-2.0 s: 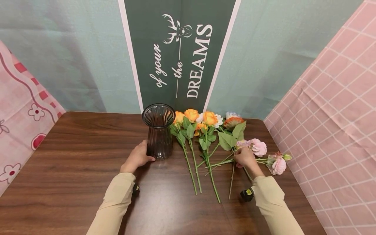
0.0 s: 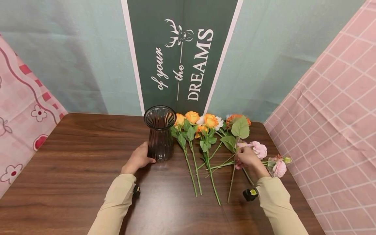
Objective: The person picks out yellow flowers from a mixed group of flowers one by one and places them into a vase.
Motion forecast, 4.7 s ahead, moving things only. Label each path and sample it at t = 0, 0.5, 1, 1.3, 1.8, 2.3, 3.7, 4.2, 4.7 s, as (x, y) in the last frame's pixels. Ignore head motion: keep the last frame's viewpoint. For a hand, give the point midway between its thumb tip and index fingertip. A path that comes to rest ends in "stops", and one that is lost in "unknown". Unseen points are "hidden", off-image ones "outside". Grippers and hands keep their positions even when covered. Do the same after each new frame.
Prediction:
large red-orange sunflower: (238, 137) (241, 135) (243, 131) (246, 128) (248, 127) (249, 125) (248, 108) (248, 98) (245, 91)
right hand: (241, 160) (241, 156) (241, 150) (239, 147) (238, 145) (236, 141) (232, 121) (229, 110) (222, 103)

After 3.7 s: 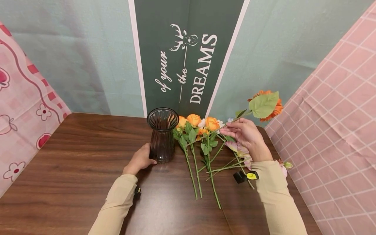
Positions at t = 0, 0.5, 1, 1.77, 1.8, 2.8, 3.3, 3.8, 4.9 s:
large red-orange sunflower: (250, 112) (250, 101) (247, 95) (235, 90) (233, 90) (217, 94) (205, 95) (199, 97) (187, 94)
right hand: (234, 124) (231, 113) (225, 106) (210, 104) (209, 104) (196, 110) (188, 116) (188, 121) (188, 124)

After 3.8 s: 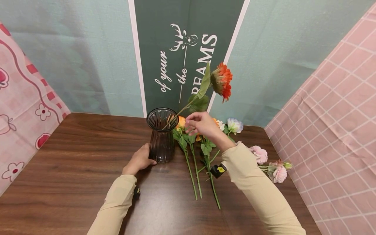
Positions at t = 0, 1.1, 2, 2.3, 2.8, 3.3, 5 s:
large red-orange sunflower: (199, 97) (186, 94) stops
right hand: (188, 121) (188, 125) (209, 144) (213, 153) (216, 160) (214, 162) (215, 164)

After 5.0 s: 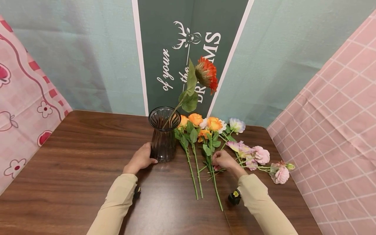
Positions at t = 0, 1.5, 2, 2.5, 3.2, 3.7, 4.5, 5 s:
yellow-orange rose: (211, 149) (219, 144) (221, 142) (223, 140) (223, 137) (225, 133) (231, 123) (236, 109)
right hand: (217, 164) (222, 159) (222, 156) (224, 153) (222, 147) (221, 143) (228, 131) (230, 116)

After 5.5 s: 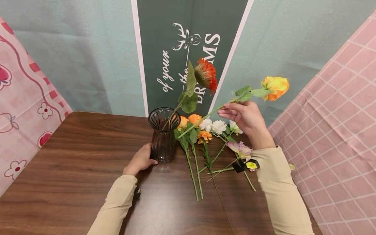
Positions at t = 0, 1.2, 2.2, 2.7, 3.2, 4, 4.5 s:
yellow-orange rose: (237, 99) (230, 93) (215, 99) (210, 99) (205, 101) (202, 101) (197, 102)
right hand: (230, 104) (215, 100) (202, 108) (197, 112) (191, 116) (192, 115) (188, 116)

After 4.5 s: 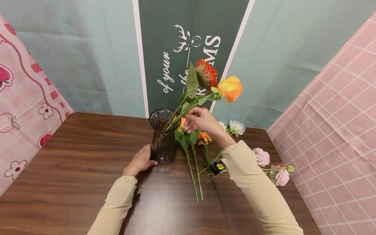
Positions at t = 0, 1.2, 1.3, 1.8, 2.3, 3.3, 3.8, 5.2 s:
right hand: (188, 117) (194, 124) (196, 125) (206, 139) (214, 156) (217, 178) (218, 180) (221, 176)

